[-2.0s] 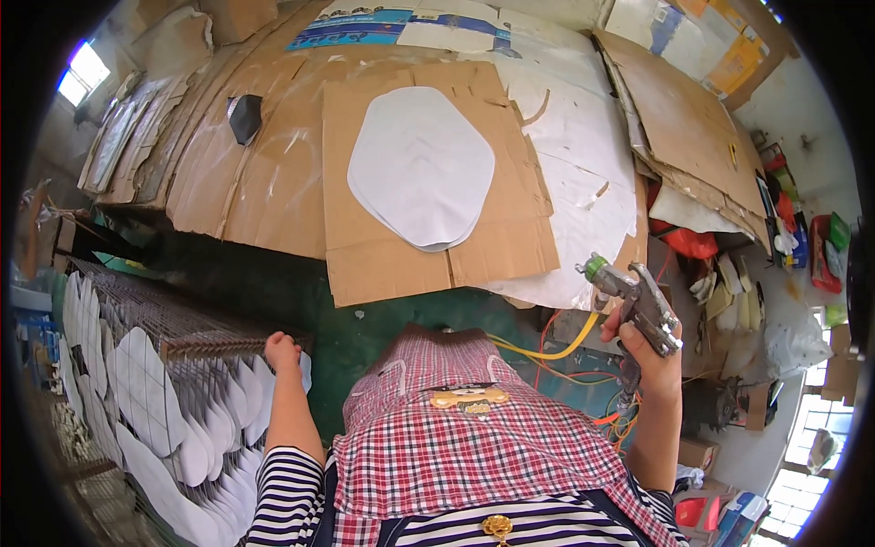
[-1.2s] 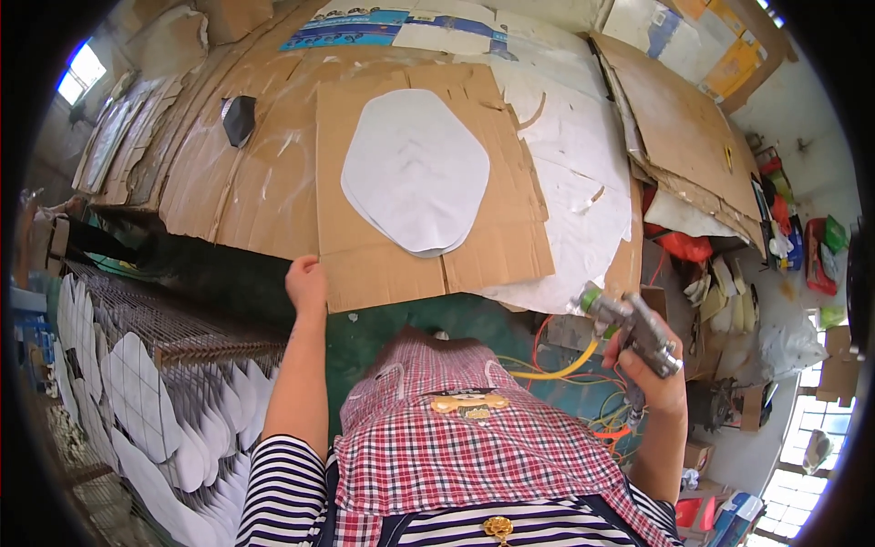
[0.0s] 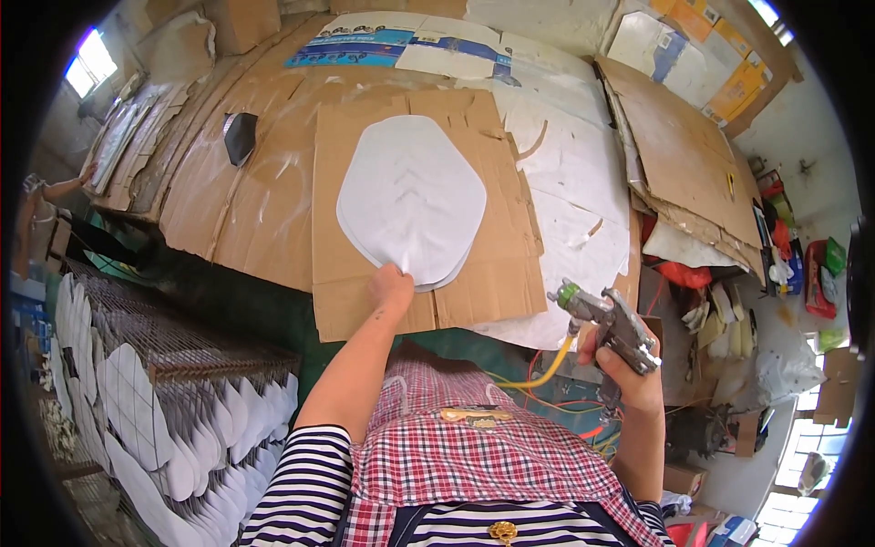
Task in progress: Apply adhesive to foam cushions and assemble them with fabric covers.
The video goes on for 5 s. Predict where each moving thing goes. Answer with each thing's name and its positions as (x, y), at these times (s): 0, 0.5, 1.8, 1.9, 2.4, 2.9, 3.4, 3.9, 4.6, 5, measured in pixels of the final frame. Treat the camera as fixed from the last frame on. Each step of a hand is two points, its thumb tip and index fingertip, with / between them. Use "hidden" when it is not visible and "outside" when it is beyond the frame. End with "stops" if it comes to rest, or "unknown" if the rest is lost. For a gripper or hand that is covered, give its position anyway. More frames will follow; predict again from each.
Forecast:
metal spray gun with green nozzle: (615, 321) (633, 304) (479, 293) (452, 291) (341, 289) (428, 283) (608, 314) (615, 340) (617, 314) (625, 298)
white-backed black fabric cover: (412, 198) (413, 196) (170, 246) (106, 257) (119, 410) (148, 410) stops
left hand: (407, 275)/(397, 279) (404, 268)/(399, 266) (70, 254)/(77, 234) (35, 298)/(36, 279) (149, 473)/(137, 460) (167, 485)/(161, 495) (202, 301)/(178, 292) (253, 326)/(241, 314) (273, 341)/(267, 332) (281, 338)/(276, 330)
right hand: (599, 353)/(600, 315) (615, 332)/(615, 303) (482, 330)/(472, 301) (457, 330)/(448, 301) (353, 333)/(344, 295) (432, 325)/(420, 281) (593, 342)/(597, 299) (601, 368)/(605, 323) (600, 342)/(600, 300) (607, 331)/(608, 294)

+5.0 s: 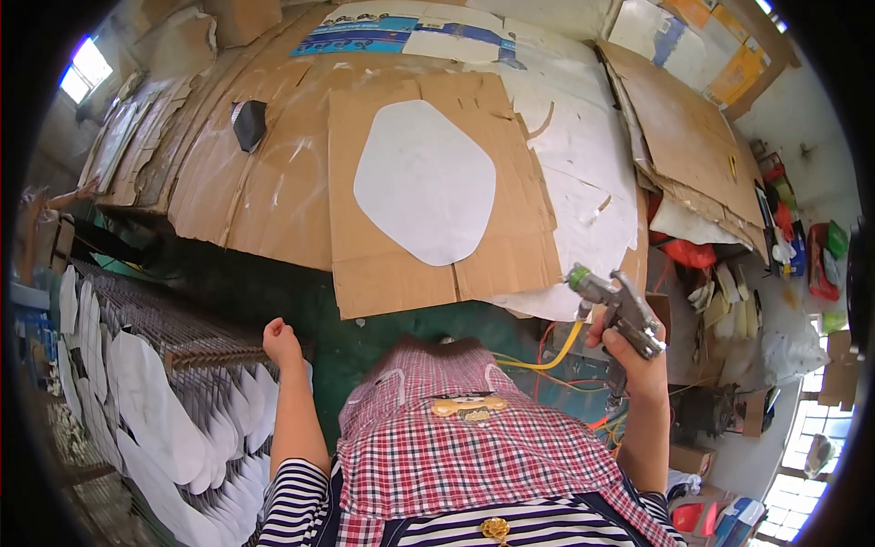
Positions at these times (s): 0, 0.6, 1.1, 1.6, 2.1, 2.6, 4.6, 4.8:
metal spray gun with green nozzle: (623, 306) (649, 336) (634, 304) (632, 321) (627, 263) (649, 265) (359, 241) (288, 264)
white-backed black fabric cover: (424, 181) (424, 181) (424, 181) (425, 182) (427, 182) (426, 183) (60, 370) (54, 390)
left hand: (286, 328)/(281, 320) (291, 315)/(288, 307) (358, 255)/(356, 250) (381, 236)/(375, 236) (385, 231)/(379, 233) (422, 251)/(415, 246) unknown
right hand: (605, 336)/(607, 301) (629, 368)/(636, 322) (613, 337)/(616, 299) (618, 352)/(621, 303) (613, 295)/(614, 251) (637, 301)/(636, 265) (371, 275)/(360, 258) (298, 295)/(296, 279)

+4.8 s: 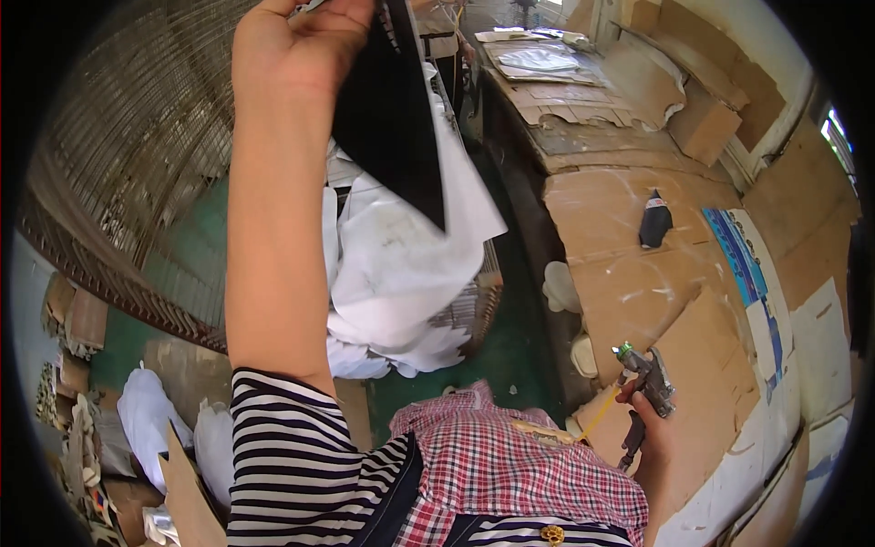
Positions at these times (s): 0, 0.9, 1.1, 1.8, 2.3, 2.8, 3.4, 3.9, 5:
metal spray gun with green nozzle: (649, 376) (551, 297) (550, 298) (663, 432) (686, 457) (674, 435) (640, 437) (636, 446) (685, 511)
white-backed black fabric cover: (410, 123) (305, 159) (290, 162) stops
black and white fabric cover with chevrons: (655, 222) (655, 222) (655, 222) (655, 222) (656, 213) (649, 248) (612, 285) (622, 288) (587, 358)
left hand: outside (258, 205)/(260, 203) (228, 200)/(227, 198) (595, 199)/(594, 193) (629, 231)/(628, 225) (607, 230)/(617, 223) (562, 283)/(568, 291) (579, 290)/(581, 289) (554, 299)/(544, 318)
right hand: (636, 395)/(636, 382) (539, 315)/(551, 301) (537, 319)/(546, 305) (650, 429)/(663, 418) (681, 451)/(684, 449) (666, 433)/(669, 430) (649, 435)/(641, 425) (650, 438)/(633, 432) (669, 515)/(687, 507)

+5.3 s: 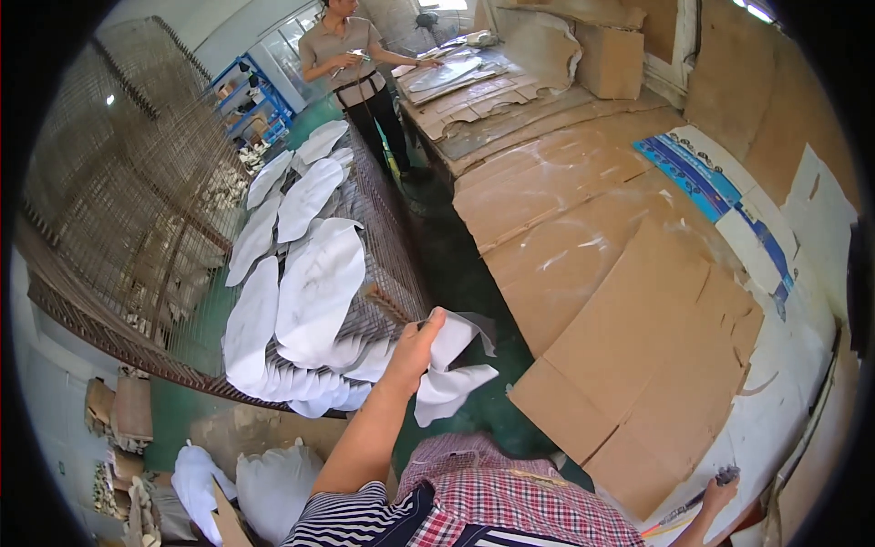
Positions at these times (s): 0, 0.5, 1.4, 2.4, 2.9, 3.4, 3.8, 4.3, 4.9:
black and white fabric cover with chevrons: (451, 366) (602, 424) (623, 382) (637, 384) (646, 375) (662, 385) (641, 338) (650, 336) (638, 357)
left hand: (438, 306)/(448, 326) (604, 377)/(605, 393) (542, 367)/(547, 372) (559, 379)/(561, 373) (574, 326)/(577, 316) (578, 375)/(579, 367) (589, 402)/(590, 395) (606, 384)/(606, 376) (581, 420)/(581, 416)
right hand: (718, 484)/(738, 473) (626, 429)/(640, 391) (673, 415)/(671, 386) (704, 396)/(700, 395) (696, 432)/(694, 427) (749, 377)/(746, 374) (700, 384)/(706, 377) (653, 383)/(655, 373) (683, 451)/(698, 441)

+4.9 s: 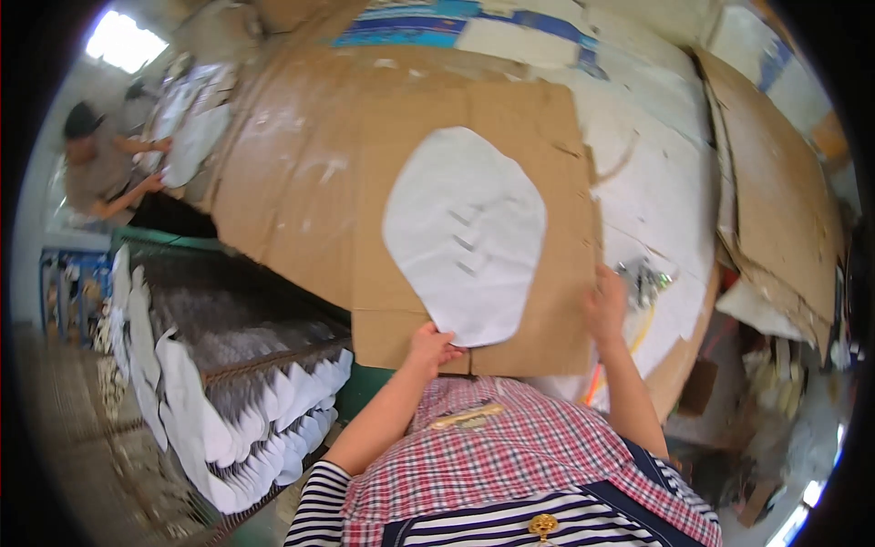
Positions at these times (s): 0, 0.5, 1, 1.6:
metal spray gun with green nozzle: (643, 280) (640, 286) (632, 390) (580, 500)
left hand: (455, 332)/(455, 326) (463, 325)/(452, 308) (499, 367)/(511, 342) (497, 370)/(509, 339)
right hand: (590, 290)/(601, 270) (625, 305)/(647, 275) (632, 397)/(634, 378) (581, 500)/(602, 456)

